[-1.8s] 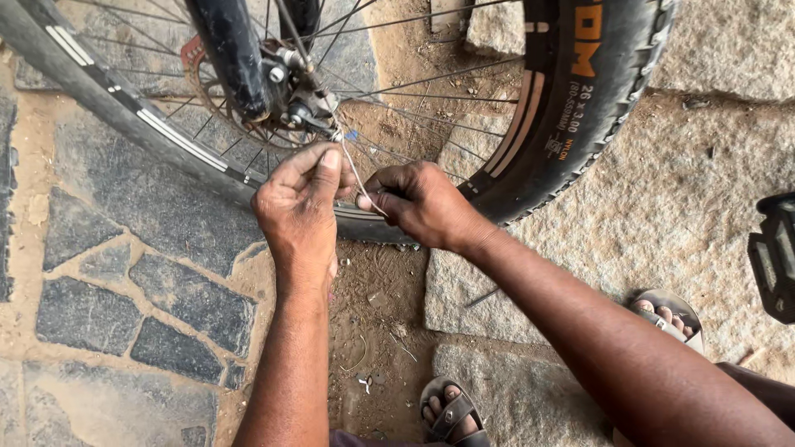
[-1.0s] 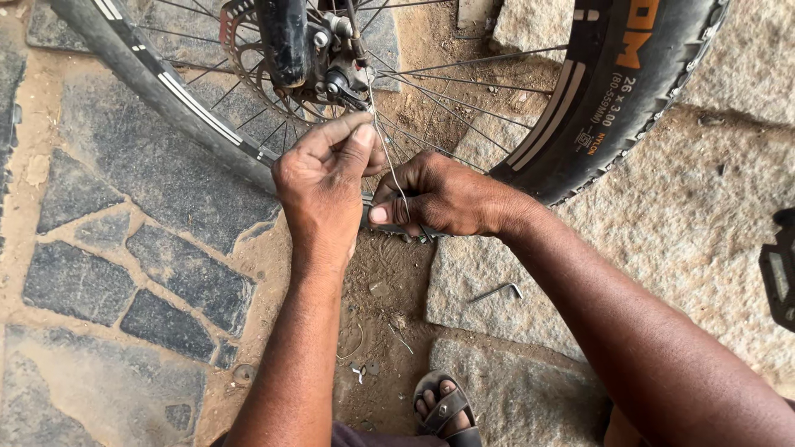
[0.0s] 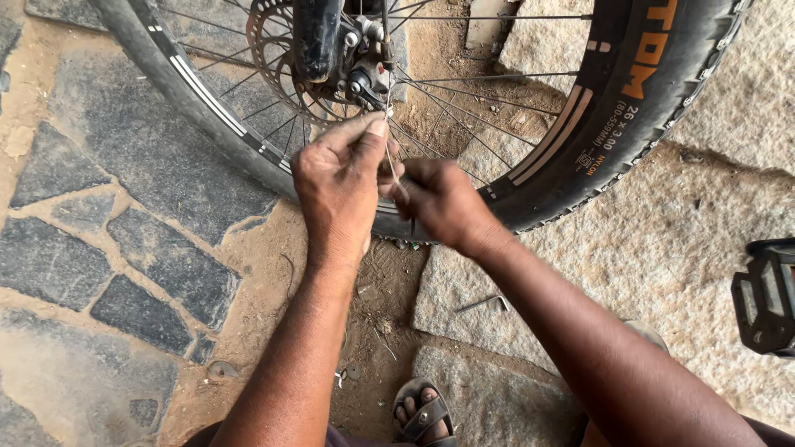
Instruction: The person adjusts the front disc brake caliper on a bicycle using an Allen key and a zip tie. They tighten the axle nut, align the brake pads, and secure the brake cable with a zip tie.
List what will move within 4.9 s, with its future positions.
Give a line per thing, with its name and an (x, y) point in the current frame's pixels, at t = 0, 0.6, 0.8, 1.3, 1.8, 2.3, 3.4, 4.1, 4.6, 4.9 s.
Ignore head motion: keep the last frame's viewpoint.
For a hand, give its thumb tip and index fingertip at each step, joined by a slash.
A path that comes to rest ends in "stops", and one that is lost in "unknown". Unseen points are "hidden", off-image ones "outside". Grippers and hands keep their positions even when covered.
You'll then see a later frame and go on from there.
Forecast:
thin silver brake cable: (390, 159) (404, 145) (413, 140) (408, 138) (408, 85) (360, 131) (393, 113) (413, 101) (427, 102) hidden
dark Allen key: (412, 226) (462, 296) (473, 312) stops
left hand: (381, 127)/(386, 118) (364, 113)/(371, 116) (388, 112)/(372, 111) (371, 118)/(363, 103) (354, 104)/(372, 112) (313, 104)/(329, 142) (380, 147)/(389, 127) (388, 130)/(407, 116) (392, 128)/(406, 120) (399, 133)/(411, 113)
right hand: (396, 181)/(397, 187) (455, 283)/(445, 271) (450, 218)/(448, 219) (440, 125)/(441, 116) (472, 86)/(459, 84) (393, 110)/(374, 119) (415, 90)/(407, 102) (461, 68)/(429, 82) (486, 65)/(469, 70) (492, 59)/(468, 52)

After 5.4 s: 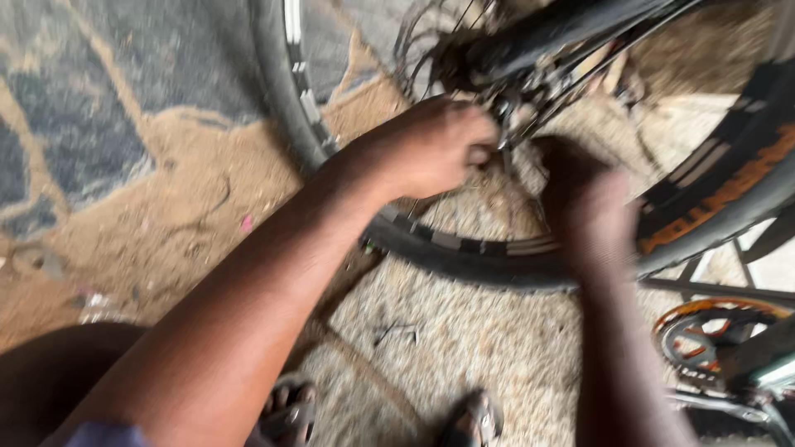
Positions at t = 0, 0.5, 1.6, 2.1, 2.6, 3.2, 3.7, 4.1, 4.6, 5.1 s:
thin silver brake cable: hidden hidden (502, 163) (492, 172) (486, 165) (469, 164) (474, 180) (494, 187) (485, 192) (484, 196)
left hand: (468, 166)/(483, 161) (472, 162)/(497, 148) (475, 159)/(483, 159) (479, 144)/(479, 156) (480, 141)/(469, 138) (486, 137)/(473, 142) (477, 161)/(472, 160) (497, 162)/(486, 160) (487, 172)/(476, 166) (496, 167)/(474, 175)
right hand: (552, 158)/(542, 157) (563, 153)/(546, 151) (553, 170)/(545, 147) (498, 181)/(495, 171) (504, 164)/(497, 162) (487, 155)/(479, 152) (485, 180)/(479, 179) (482, 182)/(476, 179) (462, 179)/(458, 174) (463, 177)/(459, 172)

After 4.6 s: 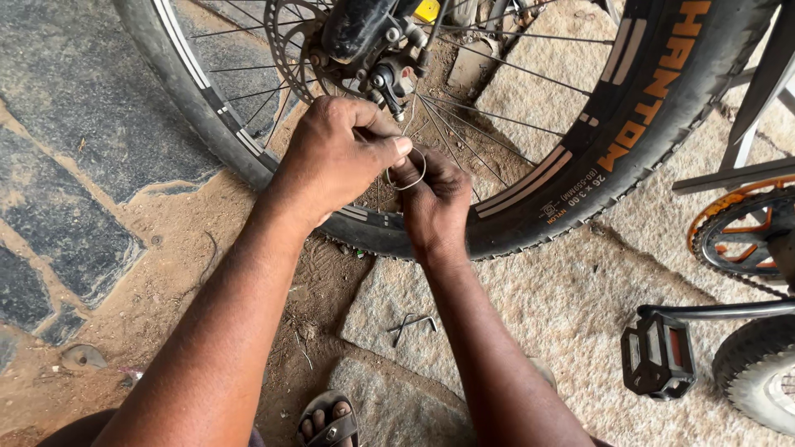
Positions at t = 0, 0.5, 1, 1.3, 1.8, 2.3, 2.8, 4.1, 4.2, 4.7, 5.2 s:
thin silver brake cable: (420, 164) (416, 170) (413, 147) (411, 133) (414, 137) (409, 139) (414, 131) (409, 166) (404, 166) (408, 145) (407, 150)
left hand: (407, 145)/(396, 142) (411, 137)/(394, 153) (477, 168)/(460, 168) (515, 220)/(494, 230) (397, 145)/(404, 150) (398, 144)/(400, 146) (391, 148)/(391, 136) (402, 142)/(405, 138) (402, 142)/(408, 142) (398, 158)/(398, 154) (387, 148)/(390, 151)
right hand: (396, 158)/(392, 155) (390, 158)/(384, 154) (392, 163)/(379, 153) (400, 160)/(385, 154) (398, 170)/(391, 167) (426, 152)/(424, 138) (438, 129)/(437, 140) (390, 166)/(387, 156) (388, 163)/(383, 154) (416, 137)/(415, 158) (424, 152)/(424, 158)

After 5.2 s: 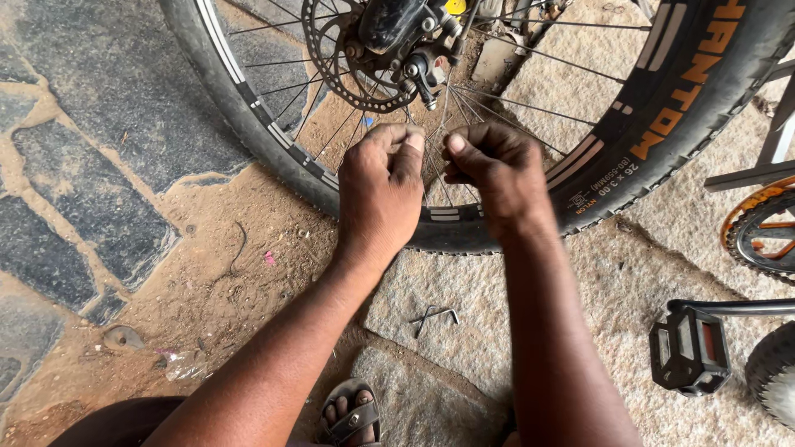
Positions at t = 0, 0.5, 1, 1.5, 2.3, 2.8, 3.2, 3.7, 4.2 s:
thin silver brake cable: (437, 139) (425, 138) (446, 138) (436, 153) (432, 147) (433, 149) (430, 156) (429, 156) (416, 155)
left hand: (420, 136)/(421, 139) (419, 150)/(409, 145) (427, 148)/(422, 138) (422, 143)/(418, 141) (429, 150)/(425, 143) (429, 150)/(427, 143) (415, 139)/(406, 84) (420, 145)/(418, 125) (413, 143)/(416, 141)
right hand: (454, 142)/(454, 147) (428, 148)/(419, 139) (430, 155)/(418, 150) (496, 122)/(467, 115) (443, 185)/(437, 168) (445, 187)/(453, 159) (448, 197)/(451, 167) (447, 195)/(447, 167) (406, 182)/(422, 178)

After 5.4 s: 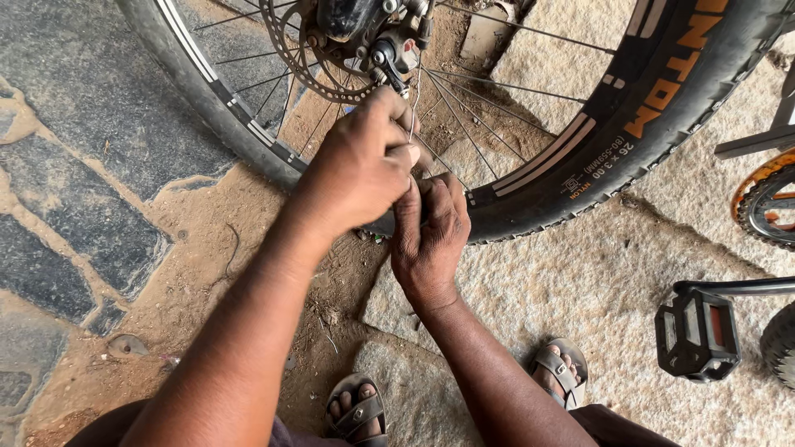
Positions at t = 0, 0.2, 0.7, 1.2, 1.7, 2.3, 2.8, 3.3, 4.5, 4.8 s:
thin silver brake cable: (412, 130) (408, 135) (408, 136) (407, 134) (409, 136) (411, 138) (404, 157) (413, 139) (425, 128) (424, 130)
left hand: (411, 148)/(408, 125) (409, 151)/(403, 131) (377, 113)/(383, 125) (405, 151)/(394, 117) (416, 147)/(423, 131) (391, 149)/(398, 132) (411, 118)/(417, 99) (399, 159)/(418, 144) (416, 134)/(411, 133) (414, 134)/(409, 133)
right hand: (406, 182)/(410, 196) (402, 182)/(408, 201) (397, 187)/(404, 197) (397, 187)/(408, 194) (405, 186)/(402, 203) (407, 188)/(408, 205) (399, 183)/(409, 203) (422, 185)/(406, 213) (418, 171)/(422, 148) (417, 169)/(424, 153)

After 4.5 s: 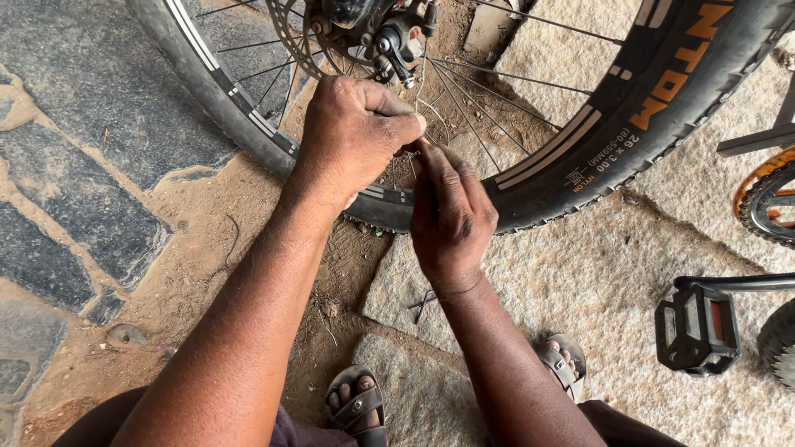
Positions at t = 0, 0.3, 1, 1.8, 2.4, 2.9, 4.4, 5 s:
thin silver brake cable: (429, 118) (427, 120) (419, 132) (411, 139) (421, 130) (425, 130) (404, 115) (378, 135)
left hand: (419, 124)/(414, 123) (417, 124)/(412, 123) (421, 127)/(421, 125) (397, 130)/(392, 118) (397, 137)/(391, 124) (409, 141)/(405, 118) (399, 144)/(404, 138) (373, 152)/(366, 139)
right hand: (421, 162)/(426, 138) (420, 160)/(427, 143) (433, 153)/(430, 152) (419, 161)/(415, 142) (461, 143)/(452, 134) (429, 154)/(436, 145) (443, 93)/(425, 81) (402, 90)/(395, 101)

